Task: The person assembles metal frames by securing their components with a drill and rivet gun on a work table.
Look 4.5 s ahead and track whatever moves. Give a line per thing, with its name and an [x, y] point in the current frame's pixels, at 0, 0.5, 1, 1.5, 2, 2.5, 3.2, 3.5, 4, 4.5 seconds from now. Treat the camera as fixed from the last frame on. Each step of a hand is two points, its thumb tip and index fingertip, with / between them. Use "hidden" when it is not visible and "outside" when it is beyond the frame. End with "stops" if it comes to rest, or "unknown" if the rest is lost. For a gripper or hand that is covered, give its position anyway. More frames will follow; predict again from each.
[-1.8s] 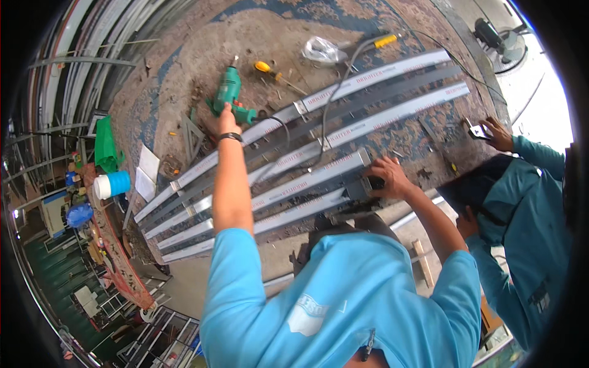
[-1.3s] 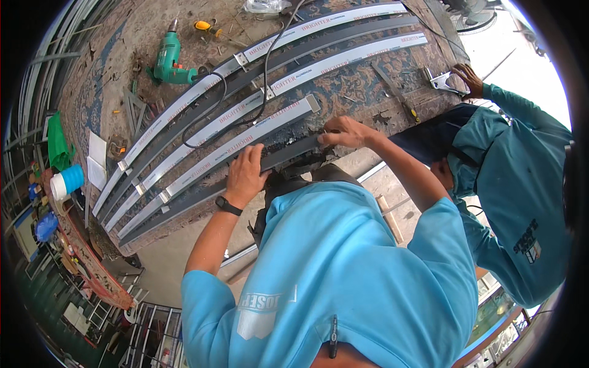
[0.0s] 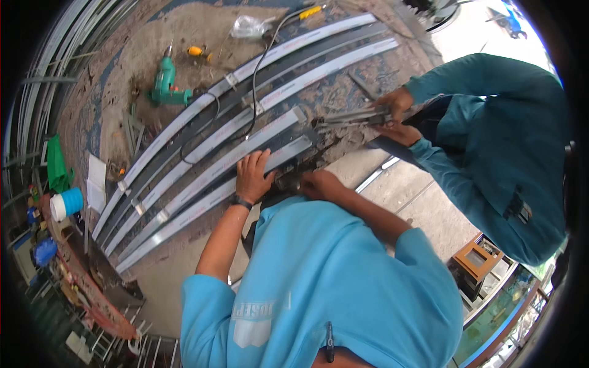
short aluminium profile with white film: [210, 201] [193, 211] [193, 211] [193, 211] [193, 211] [193, 211] [193, 211] [193, 211] [193, 211] [201, 207]
left hand: [273, 174]/[268, 152] [237, 191]/[231, 193] unknown
right hand: [304, 192]/[304, 186] [306, 196]/[307, 190] [254, 196]/[255, 192] [234, 227]/[234, 220] [221, 236]/[222, 228] [214, 227]/[215, 218] [211, 225]/[211, 217] [214, 227]/[215, 212] outside [311, 125]/[320, 115]

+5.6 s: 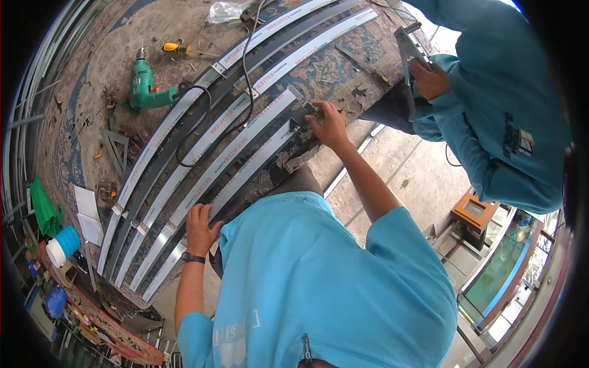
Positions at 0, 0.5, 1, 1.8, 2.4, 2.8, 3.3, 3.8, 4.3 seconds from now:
short aluminium profile with white film: [218, 204] [221, 216] [221, 216] [221, 216] [221, 216] [221, 216] [221, 216] [221, 216] [258, 170]
small metal angle bracket: hidden hidden hidden hidden hidden [239, 23] [240, 98] [267, 142] [324, 110]
left hand: [220, 223]/[209, 208] [212, 188]/[204, 185] [133, 149]/[132, 150] [149, 128]/[144, 129] [184, 101]/[177, 95] [188, 120]/[183, 116] [236, 95]/[234, 88] [252, 133]/[261, 134] [260, 185]/[254, 174]
right hand: [308, 119]/[315, 106] [310, 100]/[313, 96] [305, 116]/[307, 124] [279, 127]/[276, 121] [244, 28]/[240, 27] [229, 29]/[237, 24] [249, 94]/[241, 89] [270, 139]/[260, 127] [325, 116]/[332, 117]

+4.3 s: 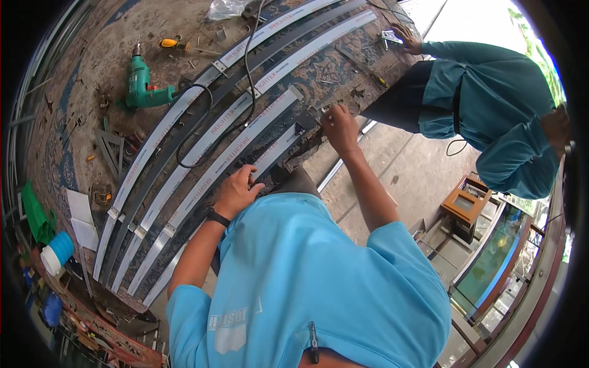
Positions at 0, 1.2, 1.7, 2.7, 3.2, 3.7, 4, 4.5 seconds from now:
green electric drill: [139, 85] [139, 85] [137, 82] [304, 114] [314, 121] [328, 119] [330, 119] [332, 123]
short aluminium profile with white film: [257, 169] [261, 166] [240, 186] stops
small metal angle bracket: [324, 110] [313, 118] [310, 118] [305, 116] stops
left hand: [261, 185]/[255, 173] [259, 183]/[255, 171] [140, 84]/[147, 88] [278, 143]/[275, 93] [288, 146]/[292, 100] [306, 140]/[306, 99] [308, 140]/[308, 99] [307, 143]/[312, 103]
right hand: [325, 116]/[331, 117] [311, 123]/[313, 114] [308, 123]/[310, 116] [302, 124]/[303, 116] unknown

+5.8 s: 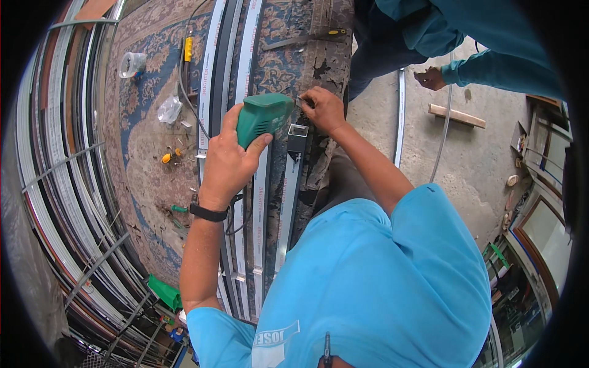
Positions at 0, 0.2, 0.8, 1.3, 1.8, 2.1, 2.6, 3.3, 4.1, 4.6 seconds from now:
green electric drill: [262, 118] [260, 106] [261, 107] [274, 110] [242, 80] [292, 145] [171, 195] [176, 195] [173, 203] [173, 203]
small metal angle bracket: [300, 101] [300, 101] [300, 101] [305, 100] [305, 102] [307, 102] [324, 75] [301, 127] stops
left hand: [269, 134]/[244, 105] [266, 116]/[240, 91] [268, 117]/[239, 99] [284, 134]/[260, 99] [248, 85]/[241, 80] [284, 166]/[300, 132] [172, 213]/[177, 199] [177, 207]/[184, 201] [309, 181]/[294, 167] [308, 179]/[294, 167]
right hand: [303, 104]/[304, 100] [303, 104]/[304, 100] [304, 102]/[305, 98] [303, 103]/[306, 98] [304, 105]/[306, 100] [307, 105]/[306, 99] [319, 82]/[323, 83] [309, 132]/[311, 127] [304, 132]/[303, 125] [306, 135]/[304, 125]

